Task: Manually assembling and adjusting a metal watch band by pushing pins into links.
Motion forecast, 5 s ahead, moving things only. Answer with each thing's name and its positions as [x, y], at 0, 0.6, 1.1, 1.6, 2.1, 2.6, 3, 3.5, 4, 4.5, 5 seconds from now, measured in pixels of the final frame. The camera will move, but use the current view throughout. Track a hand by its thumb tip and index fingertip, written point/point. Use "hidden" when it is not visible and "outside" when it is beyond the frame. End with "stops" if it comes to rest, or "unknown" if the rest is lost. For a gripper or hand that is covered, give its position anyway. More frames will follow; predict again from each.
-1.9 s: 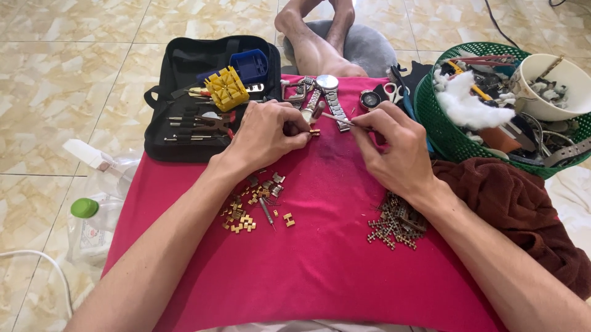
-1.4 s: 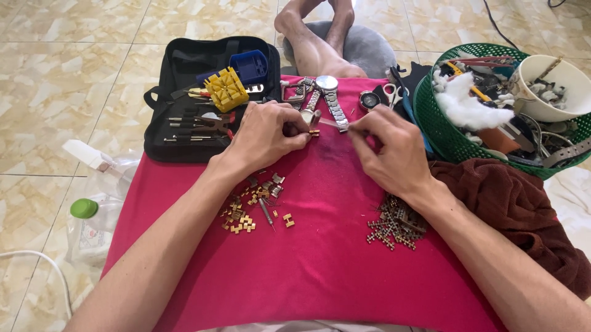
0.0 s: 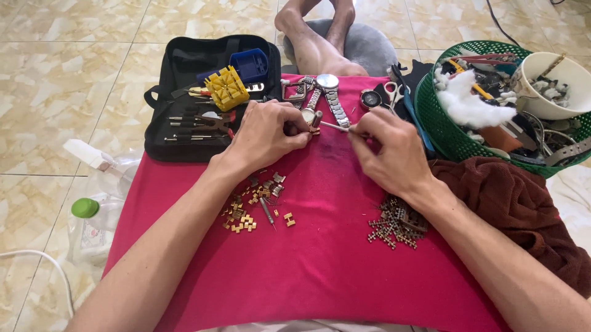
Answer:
left hand: [312, 134]/[307, 135] [311, 135]/[308, 135] [312, 135]/[308, 134] [313, 136]/[308, 135] [313, 136]/[308, 135] [312, 137]/[308, 135] [313, 137]/[308, 135] [314, 131]/[314, 130] [312, 117]/[315, 122] [309, 120]/[315, 125] [315, 137]/[316, 129]
right hand: [349, 130]/[353, 131] [354, 123]/[356, 130] [353, 125]/[358, 131] [351, 125]/[357, 131] [354, 126]/[358, 131] [353, 128]/[359, 131] [355, 123]/[359, 128] [358, 127]/[358, 123] [356, 135]/[358, 133] [342, 138]/[337, 124] [320, 131]/[318, 131]

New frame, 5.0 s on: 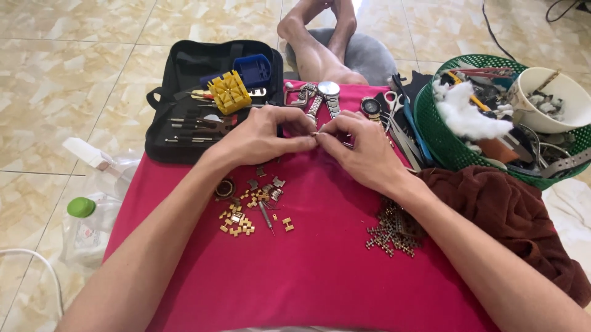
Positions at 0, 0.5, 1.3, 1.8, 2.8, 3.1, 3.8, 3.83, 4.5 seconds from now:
small gold watch link: hidden [246, 229] [248, 228] [264, 210] [331, 127] [323, 131] [320, 134] [321, 133] hidden
right hand: [321, 137]/[319, 137] [275, 209]/[272, 203] [257, 233]/[262, 226] [266, 212]/[271, 207] [335, 133]/[331, 122] [329, 138]/[326, 127] [326, 142]/[322, 131] [327, 140]/[324, 128] [281, 195]/[275, 185]

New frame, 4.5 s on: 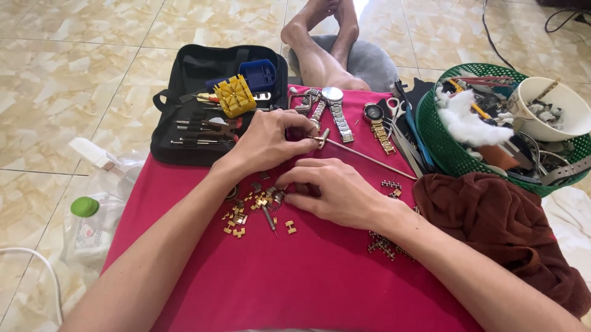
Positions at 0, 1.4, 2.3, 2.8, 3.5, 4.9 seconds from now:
gold watch band segment: [317, 139] [317, 140] [320, 149] [323, 155] [324, 152] [321, 146]
left hand: [314, 143]/[315, 140] [316, 145]/[315, 141] [319, 155]/[321, 150] [323, 161]/[322, 154] [323, 158]/[323, 151] [323, 151]/[322, 144]
right hand: [285, 198]/[279, 188] [279, 204]/[286, 203] [344, 149]/[334, 144] [339, 146]/[329, 139] [344, 151]/[335, 142] [338, 155]/[331, 156]

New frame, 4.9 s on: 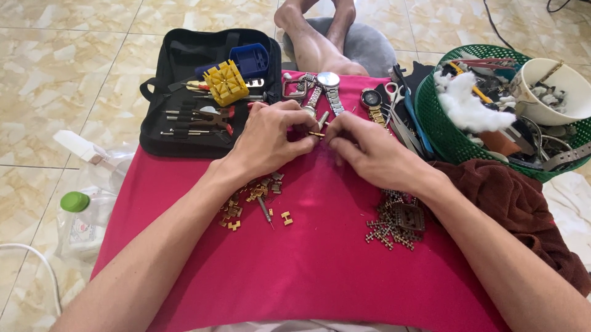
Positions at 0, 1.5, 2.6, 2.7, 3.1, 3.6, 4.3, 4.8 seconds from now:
small metal watchmaker's hammer: [327, 122] [327, 122] [327, 122] [327, 122] [338, 129] [345, 118] [344, 129] [345, 128]
right hand: [334, 144]/[328, 144] [329, 141]/[326, 132] [327, 142]/[323, 130] [329, 141]/[325, 130] [344, 123]/[347, 117] [356, 123]/[354, 122] [355, 129]/[349, 129] [354, 131]/[351, 127]

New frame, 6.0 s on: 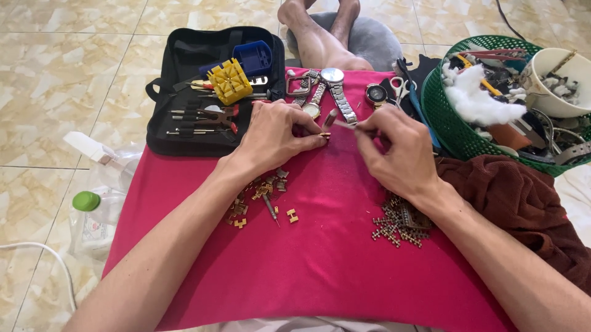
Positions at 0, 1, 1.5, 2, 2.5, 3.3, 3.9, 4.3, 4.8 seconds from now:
gold watch band segment: [324, 135] [321, 135] [323, 135] [323, 124] [324, 124] [328, 129] [321, 119] [302, 137] [297, 153]
left hand: [323, 140]/[322, 134] [317, 138]/[317, 136] [319, 138]/[316, 136] [317, 122]/[323, 129] [318, 120]/[325, 126] [325, 127]/[325, 128] [313, 119]/[323, 114] [301, 89]/[304, 105] [303, 95]/[302, 109]
right hand: [359, 127]/[360, 128] [353, 135]/[355, 135] [355, 132]/[355, 131] [352, 132]/[351, 128] [332, 136]/[329, 110] [331, 125]/[329, 123] [323, 130]/[323, 116] [310, 140]/[308, 135] [300, 145]/[308, 139]

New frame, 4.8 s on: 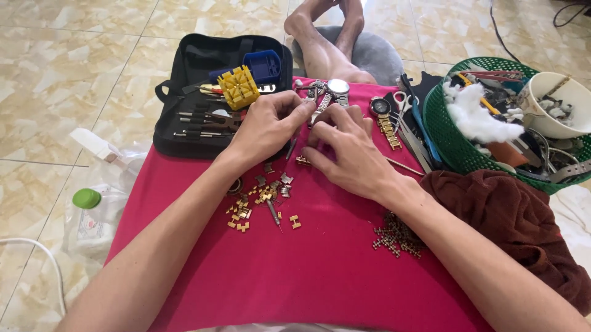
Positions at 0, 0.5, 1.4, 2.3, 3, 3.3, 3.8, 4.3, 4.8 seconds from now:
small gold watch link: [232, 210] [232, 210] [318, 129] [312, 117] [320, 116] [321, 119] [323, 125] [323, 124] [326, 134]
small gold watch link: hidden hidden hidden [256, 201] [338, 124] [337, 127] [329, 132] stops
left hand: [312, 104]/[309, 117] [308, 108]/[311, 105] [320, 115]/[324, 114] [312, 124]/[320, 111] [319, 123]/[325, 107] [320, 128]/[329, 109] [323, 132]/[330, 119] [323, 133]/[330, 120] [325, 137]/[330, 122]
right hand: [306, 152]/[314, 147] [244, 212]/[232, 204] [321, 135]/[319, 126] [261, 206]/[258, 195] [345, 124]/[339, 115] [341, 129]/[338, 122] [334, 135]/[334, 126] [334, 136]/[335, 127] [330, 139]/[334, 127]

